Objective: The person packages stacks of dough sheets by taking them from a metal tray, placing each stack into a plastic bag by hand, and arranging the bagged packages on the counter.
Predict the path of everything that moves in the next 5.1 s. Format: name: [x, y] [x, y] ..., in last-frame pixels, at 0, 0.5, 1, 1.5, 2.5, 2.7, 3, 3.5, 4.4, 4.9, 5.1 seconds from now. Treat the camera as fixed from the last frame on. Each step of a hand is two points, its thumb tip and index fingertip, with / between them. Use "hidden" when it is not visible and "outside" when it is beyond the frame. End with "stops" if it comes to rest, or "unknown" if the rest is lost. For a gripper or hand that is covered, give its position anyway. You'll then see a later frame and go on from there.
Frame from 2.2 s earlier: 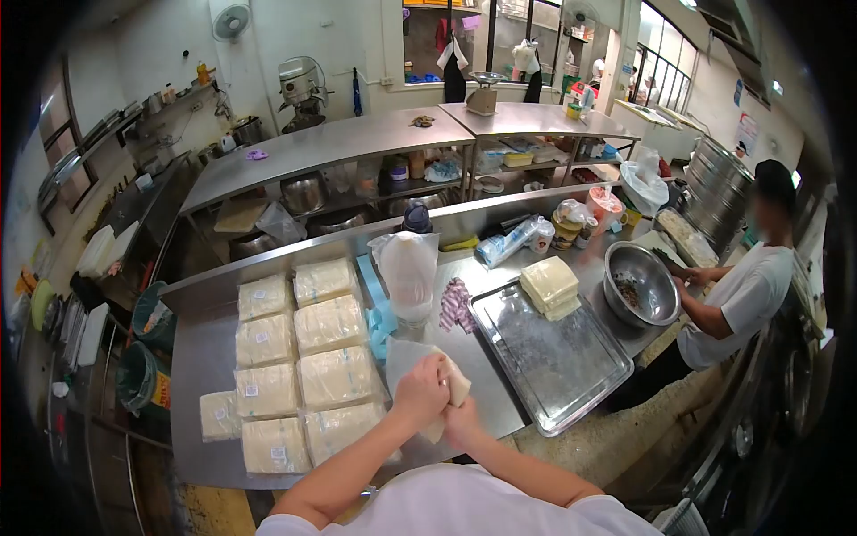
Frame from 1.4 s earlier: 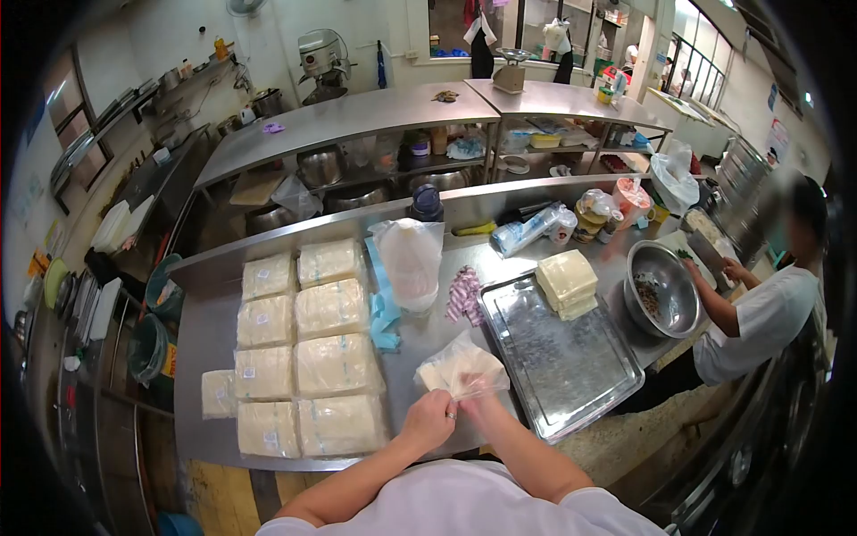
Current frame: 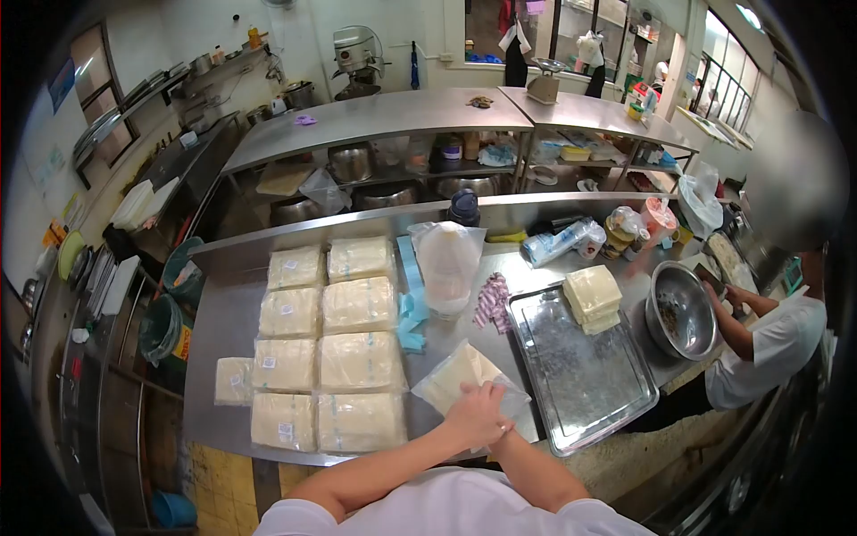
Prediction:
stack of dough sheets: [461, 379] [481, 387] [492, 363] [463, 385] [463, 385] [464, 388] [464, 388] [460, 381] [262, 415] [287, 419] [278, 420]
clear plastic bag: [469, 385] [493, 399] [496, 382] [458, 398] [467, 403] [467, 392] [467, 386] [459, 381] [255, 415] [284, 420] [276, 421]
left hand: [504, 413]/[496, 401] [460, 378]/[451, 370] [411, 395]/[419, 406] [448, 441]/[442, 415] [453, 433]/[448, 442] [458, 419]/[465, 418] [489, 421]/[485, 388] [458, 397]/[451, 379] [231, 416]/[251, 401] [260, 429]/[260, 427] [254, 429]/[253, 429]
right hand: [482, 391]/[464, 386] [515, 376]/[482, 371] [487, 382]/[487, 371] [461, 457]/[462, 429] [496, 429]/[495, 435] [506, 399]/[496, 402] [493, 385]/[505, 369] [468, 368]/[468, 367] [259, 401]/[268, 386] [294, 416]/[303, 403] [287, 422]/[295, 396]

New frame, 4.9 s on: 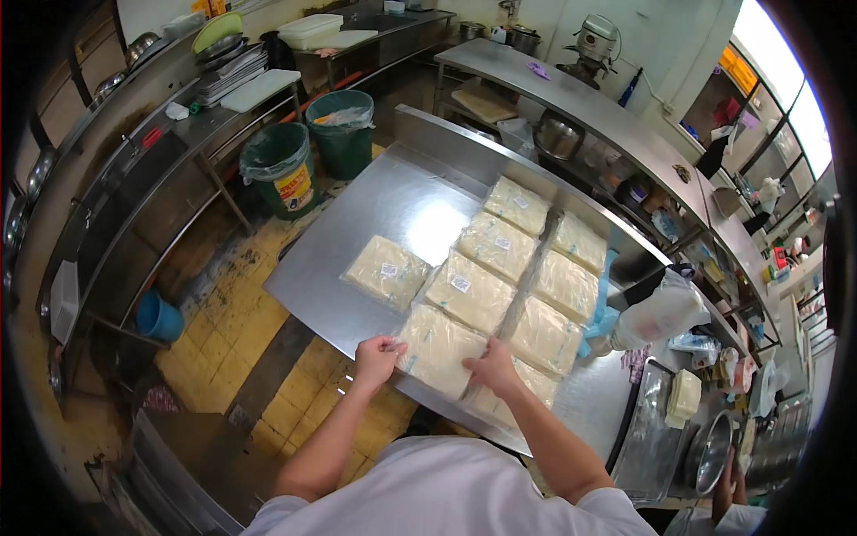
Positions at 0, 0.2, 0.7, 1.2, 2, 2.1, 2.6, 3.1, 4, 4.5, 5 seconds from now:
clear plastic bag: [663, 308] [663, 308] [663, 308] [660, 306] [696, 292] [703, 309] [612, 414] [596, 435] stops
left hand: [403, 346]/[400, 342] [402, 345]/[396, 342] [435, 359]/[433, 333] [539, 390]/[539, 368] [634, 383]/[635, 370] [654, 363]/[655, 352] [661, 411]/[660, 405] [647, 422]/[644, 419] stops
right hand: [465, 358]/[476, 347] [465, 363]/[484, 340] [467, 380]/[476, 352] [692, 301]/[705, 287] [768, 302]/[767, 305] [779, 329]/[775, 333] [669, 426]/[672, 423] [699, 409]/[702, 402] [675, 387]/[676, 380] [684, 411]/[693, 388] [685, 401]/[687, 386]

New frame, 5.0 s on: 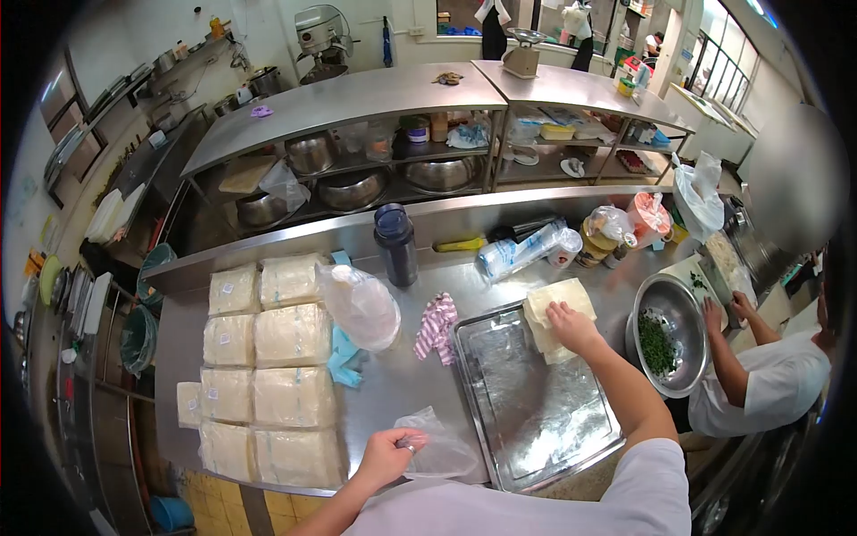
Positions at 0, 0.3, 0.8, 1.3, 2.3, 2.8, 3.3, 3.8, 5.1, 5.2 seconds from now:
stack of dough sheets: [558, 307] [554, 308] [549, 329] [416, 485] [393, 470] [386, 463] [394, 462] [399, 435] [390, 455] [386, 454]
clear plastic bag: [435, 446] [427, 447] [403, 433] [382, 417] [330, 442] [340, 457] [352, 462] [377, 433] [380, 460] [381, 464]
left hand: [421, 442]/[424, 436] [414, 447]/[416, 440] [384, 424]/[384, 419] [368, 420]/[371, 408] [336, 484]/[332, 481] [343, 478]/[340, 464] [385, 487]/[387, 478] [383, 496]/[379, 496] [438, 492]/[435, 484] [422, 481]/[418, 467]
right hand: [558, 326]/[548, 308] [562, 311]/[558, 303] [592, 324]/[564, 308] [428, 503]/[409, 475] [384, 476]/[393, 455] [369, 477]/[377, 455] [380, 475]/[381, 459] [407, 448]/[398, 438] [400, 464]/[402, 449] [401, 469]/[403, 453]

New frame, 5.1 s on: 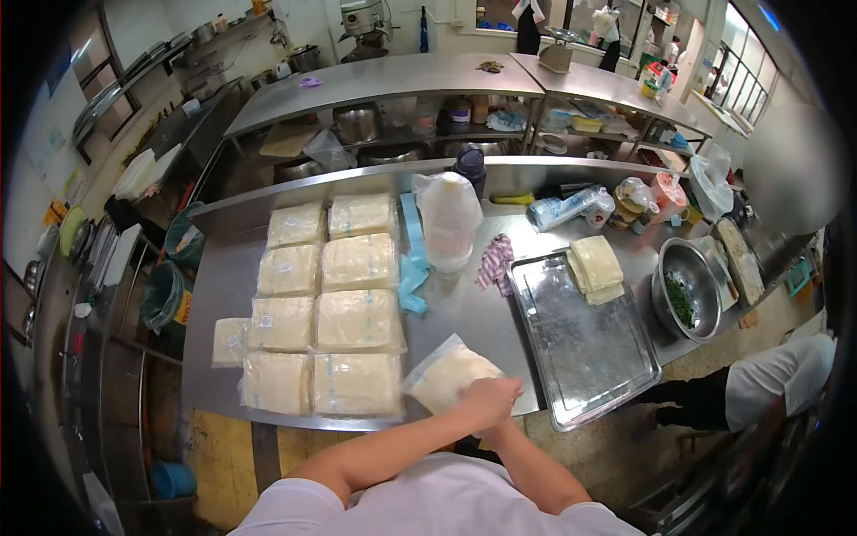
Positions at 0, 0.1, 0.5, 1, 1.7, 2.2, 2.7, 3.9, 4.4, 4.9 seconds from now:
stack of dough sheets: [453, 379] [451, 377] [459, 395] [458, 391] [451, 380] [457, 369] [463, 393] [459, 356] [465, 356] [467, 364]
clear plastic bag: [450, 377] [453, 378] [467, 396] [464, 394] [451, 380] [461, 374] [481, 400] [455, 368] [463, 365] [466, 367]
left hand: [512, 400]/[509, 392] [503, 381]/[497, 370] [447, 329]/[448, 345] [450, 327]/[449, 332] [504, 407]/[505, 400] [509, 388]/[505, 371] [441, 391]/[437, 394] [447, 409]/[442, 391] [455, 410]/[460, 408] [465, 390]/[466, 382]
right hand: [466, 385]/[464, 373] [468, 389]/[467, 376] [467, 412]/[464, 388] [462, 415]/[463, 396] [468, 389]/[457, 381] [476, 379]/[464, 371] [516, 373]/[474, 369] [448, 408]/[446, 366] [453, 352]/[473, 329] [455, 368]/[474, 339]

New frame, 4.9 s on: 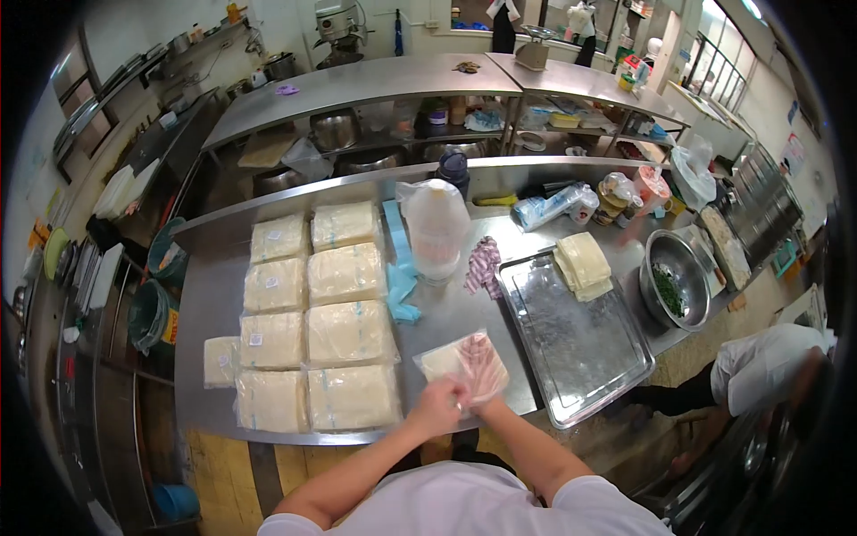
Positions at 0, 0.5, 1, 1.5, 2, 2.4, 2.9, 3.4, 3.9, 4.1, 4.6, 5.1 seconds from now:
stack of dough sheets: [462, 370] [462, 407] [455, 417] [455, 415] [460, 398] [454, 368] [444, 358] [444, 358] [456, 371] [455, 368] [440, 365] [373, 367]
clear plastic bag: [462, 374] [460, 413] [455, 421] [456, 420] [462, 402] [456, 376] [450, 373] [452, 376] [458, 379] [456, 368] [439, 365] [373, 367]
left hand: [463, 397]/[463, 389] [470, 361]/[462, 361] [463, 378]/[455, 375] [465, 370]/[459, 373] [468, 349]/[460, 353] [458, 343]/[452, 338] [446, 399]/[439, 380] [442, 413]/[428, 421] [434, 418]/[436, 418] [454, 398]/[464, 398] [465, 391]/[447, 359] [337, 352]/[375, 353]
right hand: [450, 375]/[467, 345] [430, 417]/[448, 380] [433, 431]/[444, 393] [432, 433]/[447, 395] [442, 413]/[452, 377] [440, 385]/[448, 353] [463, 433]/[458, 406] [501, 383]/[507, 380] [497, 375]/[489, 381] [491, 358]/[483, 359] [455, 363]/[458, 363] [396, 354]/[393, 351]

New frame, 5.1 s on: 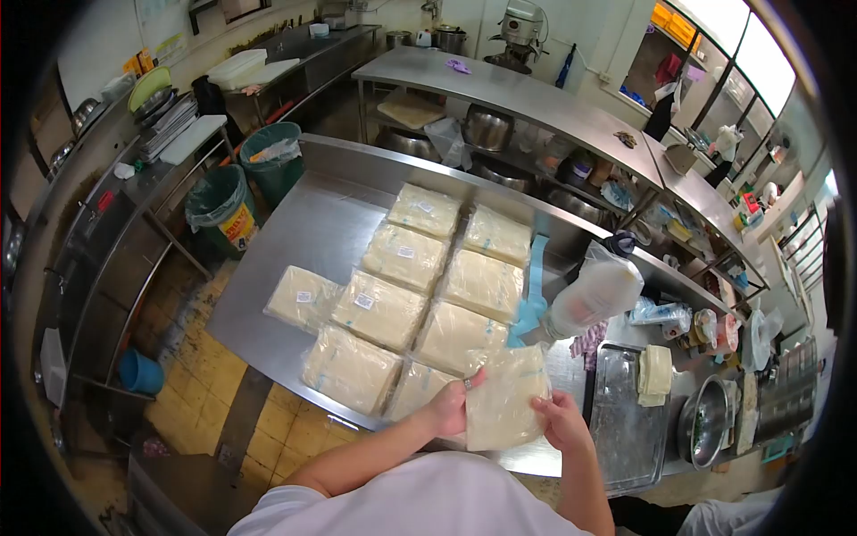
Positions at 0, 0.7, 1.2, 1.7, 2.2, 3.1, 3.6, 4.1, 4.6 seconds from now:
stack of dough sheets: [506, 397] [465, 389] [457, 370] [418, 371] [377, 308] [386, 308] stops
clear plastic bag: [506, 397] [466, 389] [458, 370] [418, 371] [377, 307] [386, 308] stops
rectangular metal tray: [629, 418] [629, 418] [629, 418] [629, 418] [629, 418] [623, 428] [619, 414] [626, 398] [630, 398]
clear plastic bag: [597, 291] [597, 291] [597, 291] [597, 291] [597, 291] [597, 291] [597, 291] [599, 298] [656, 319]
stack of dough sheets: [655, 374] [655, 374] [655, 374] [655, 374] [655, 374] [655, 374] [599, 360] [597, 359] [683, 376]
left hand: [480, 369]/[509, 383] [447, 372]/[474, 380] [429, 343]/[466, 360] [371, 329]/[403, 346] [354, 288]/[350, 277] [456, 317]/[459, 298] [621, 293]/[635, 272] [648, 276]/[652, 272] [719, 300]/[722, 297]
right hand: [537, 396]/[528, 389] [490, 355]/[507, 353] [521, 374]/[508, 355] [450, 342]/[451, 340] [407, 322]/[418, 313] [591, 408]/[597, 401] [595, 469]/[595, 460] [623, 456]/[625, 445] [676, 369]/[705, 335]

